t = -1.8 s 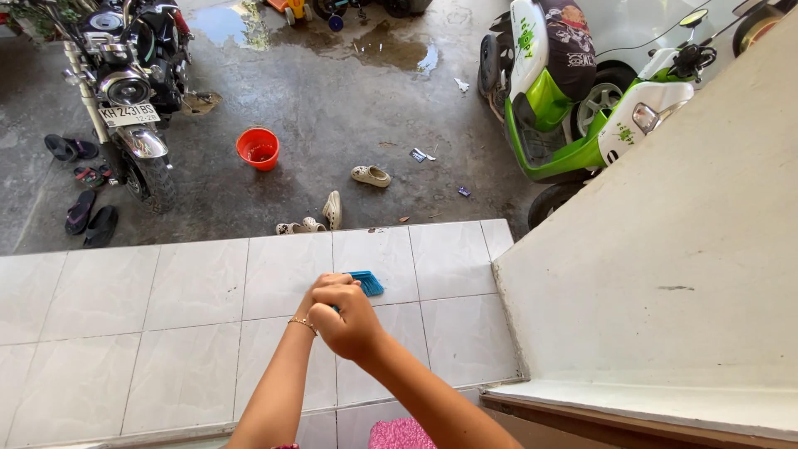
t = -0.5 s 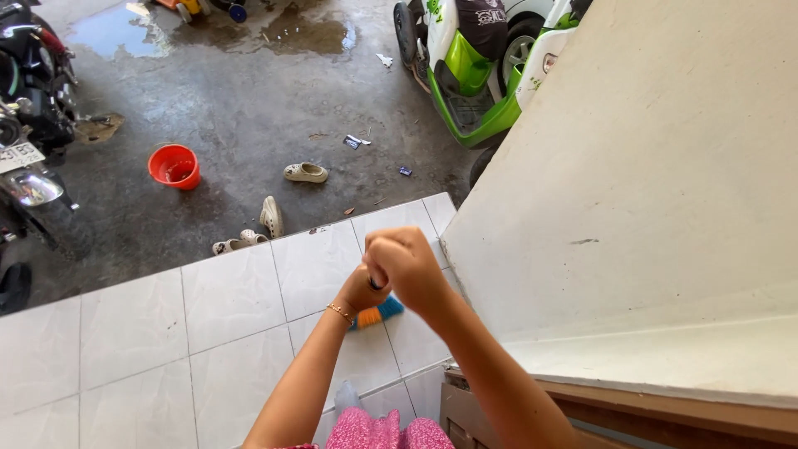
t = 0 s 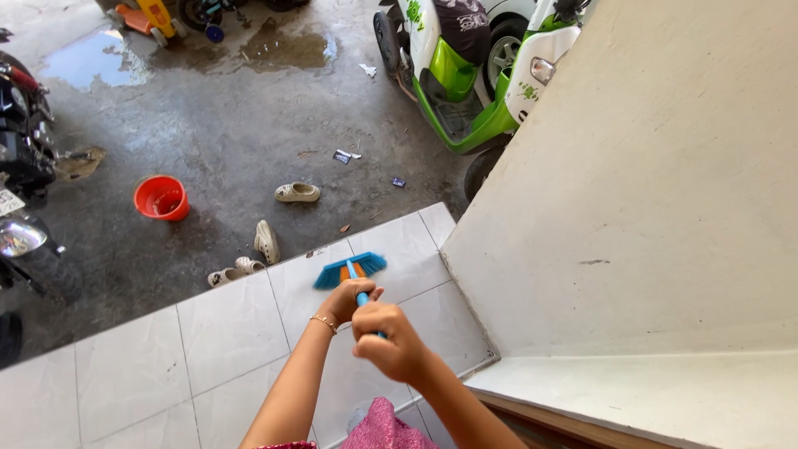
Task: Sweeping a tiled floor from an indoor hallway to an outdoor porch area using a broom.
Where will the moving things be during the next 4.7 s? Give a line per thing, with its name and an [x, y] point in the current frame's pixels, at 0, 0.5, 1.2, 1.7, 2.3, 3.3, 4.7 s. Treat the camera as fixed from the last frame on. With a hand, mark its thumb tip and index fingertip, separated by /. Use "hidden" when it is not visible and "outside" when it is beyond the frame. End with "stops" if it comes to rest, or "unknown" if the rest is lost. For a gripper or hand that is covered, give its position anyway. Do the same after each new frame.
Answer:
blue broom with orange trim: [357, 284] [370, 231] [420, 235] [485, 186] [472, 185] [210, 186] [162, 260]
left hand: [380, 295]/[363, 298] [391, 241]/[383, 249] [428, 225]/[428, 223] [490, 211]/[477, 209] [487, 201]/[471, 207] [236, 187]/[233, 199] [192, 257]/[200, 266]
right hand: [360, 347]/[377, 347] [367, 189]/[383, 209] [435, 173]/[448, 190] [567, 144]/[562, 164] [482, 76]/[487, 94] [152, 56]/[165, 72] [62, 162]/[87, 161]

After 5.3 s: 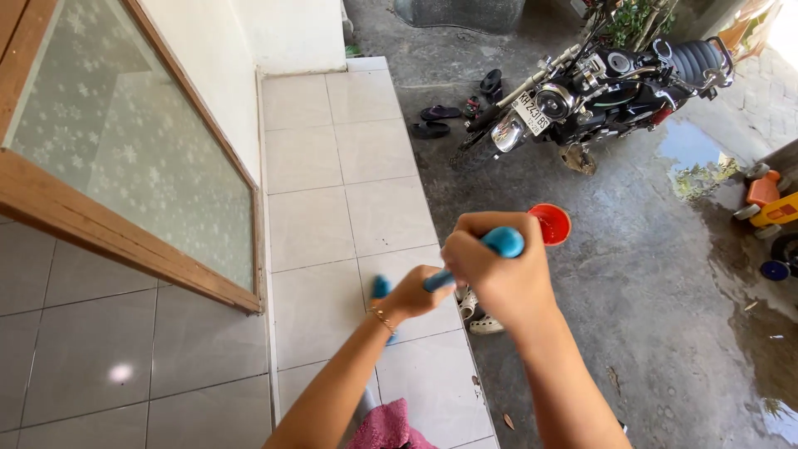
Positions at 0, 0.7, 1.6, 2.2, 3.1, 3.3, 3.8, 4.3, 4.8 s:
blue broom with orange trim: [430, 284] [438, 197] [562, 155] [427, 169] [465, 89] [392, 107] [418, 91] [430, 63] [365, 73]
left hand: [449, 290]/[440, 297] [449, 225]/[444, 226] [523, 168]/[518, 168] [418, 189]/[414, 196] [466, 124]/[459, 133] [392, 137]/[390, 143] [429, 126]/[425, 128] [445, 99]/[436, 109] [368, 107]/[364, 113]
right hand: [456, 243]/[458, 264] [531, 99]/[525, 121] [543, 126]/[555, 139] [505, 106]/[499, 117] outside/[512, 5] [458, 22]/[454, 33] [422, 1]/[425, 16] outside [394, 9]/[397, 21]

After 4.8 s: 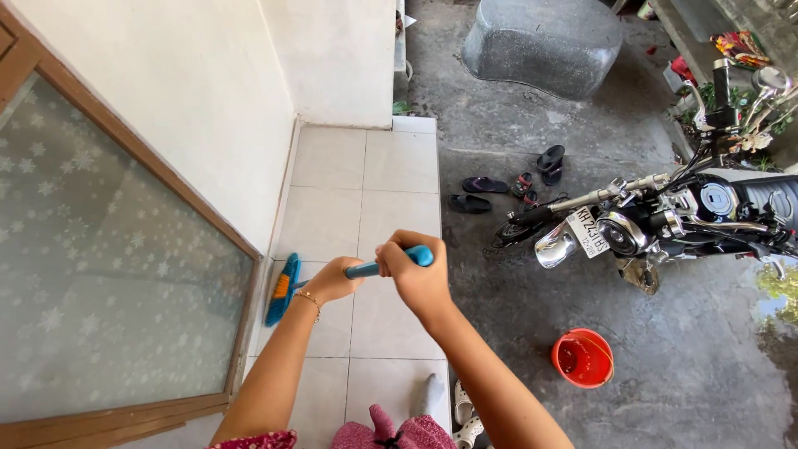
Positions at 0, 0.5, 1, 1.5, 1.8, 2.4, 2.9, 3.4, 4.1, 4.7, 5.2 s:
blue broom with orange trim: [350, 272] [469, 238] [493, 201] [406, 206] [479, 181] [486, 114] [402, 149] [470, 175] [368, 127] [428, 119] [385, 84]
left hand: [363, 276]/[356, 283] [478, 244]/[482, 247] [487, 227]/[478, 232] [407, 223]/[401, 227] [474, 192]/[475, 195] [489, 156]/[482, 161] [405, 173]/[400, 179] [485, 183]/[472, 191] [380, 153]/[376, 158] [457, 142]/[456, 137] [400, 124]/[394, 129]
right hand: [386, 247]/[386, 266] [467, 208]/[473, 226] [578, 132]/[572, 151] [454, 159]/[450, 172] [483, 116]/[489, 132] [567, 11]/[561, 28] [441, 96]/[438, 110] [420, 140]/[427, 144] [416, 61]/[416, 76] [426, 42]/[438, 55] outside/[412, 6]

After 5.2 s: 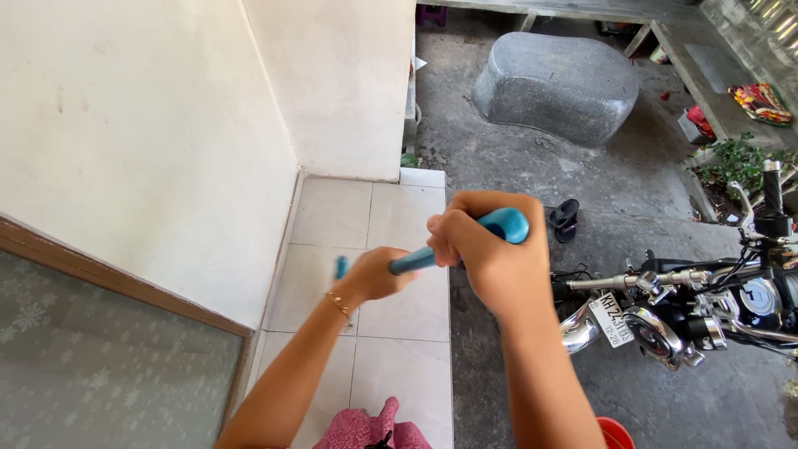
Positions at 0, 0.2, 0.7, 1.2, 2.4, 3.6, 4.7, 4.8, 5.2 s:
blue broom with orange trim: [398, 267] [341, 264] [418, 256] [440, 225] [489, 154] [479, 166] [444, 126] [440, 125] [386, 79]
left hand: [413, 274]/[405, 277] [361, 271]/[354, 278] [443, 266]/[447, 259] [459, 244]/[450, 246] [489, 180]/[490, 170] [492, 180]/[477, 185] [460, 158]/[458, 157] [466, 156]/[463, 140] [401, 122]/[402, 117]
right hand: [438, 221]/[443, 249] [385, 234]/[383, 253] [389, 236]/[402, 253] [458, 175]/[464, 197] [503, 96]/[506, 113] [427, 139]/[439, 147] [437, 55]/[442, 68] [426, 62]/[432, 73] outside/[378, 1]

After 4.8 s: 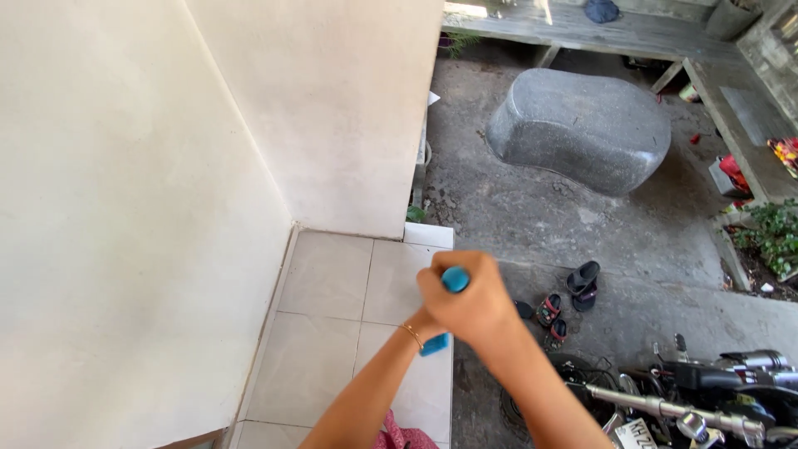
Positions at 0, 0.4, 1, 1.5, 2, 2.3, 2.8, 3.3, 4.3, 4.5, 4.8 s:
blue broom with orange trim: [446, 302] [375, 255] [363, 238] [368, 241] [361, 215] [425, 200] [496, 201] [500, 134] [239, 250] [243, 242] [252, 252]
left hand: [479, 308]/[476, 283] [398, 266]/[399, 254] [386, 251]/[379, 258] [429, 258]/[425, 255] [360, 227]/[359, 230] [419, 219]/[421, 221] [507, 213]/[500, 211] [496, 164]/[486, 174] [272, 251]/[277, 262] [278, 242]/[276, 239] [276, 247]/[281, 250]
right hand: [429, 274]/[437, 286] [346, 200]/[356, 225] [370, 199]/[376, 218] [345, 230]/[358, 233] [382, 195]/[388, 207] [460, 168]/[464, 182] [457, 214]/[463, 212] [557, 40]/[570, 56] [169, 188]/[213, 174] [138, 205]/[192, 199] [174, 253]/[215, 249]

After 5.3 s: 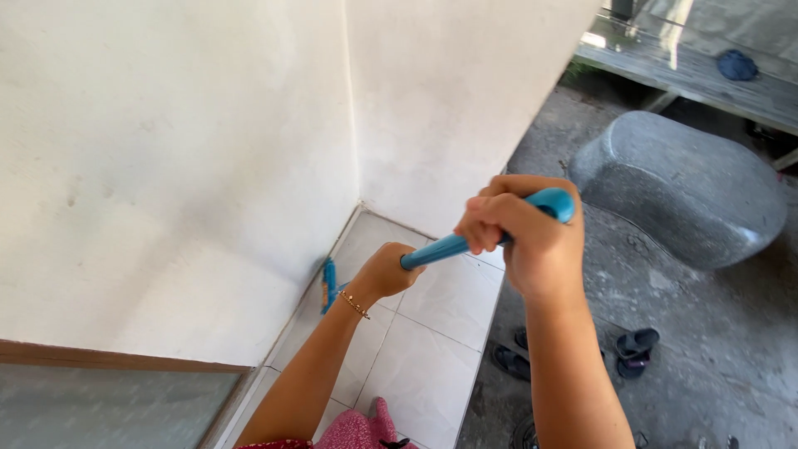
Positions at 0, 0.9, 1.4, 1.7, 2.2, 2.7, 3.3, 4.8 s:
blue broom with orange trim: [409, 261] outside outside outside outside outside outside outside
left hand: [419, 265]/[405, 275] outside outside outside outside outside outside outside
right hand: [477, 206]/[483, 237] outside outside outside outside outside outside outside

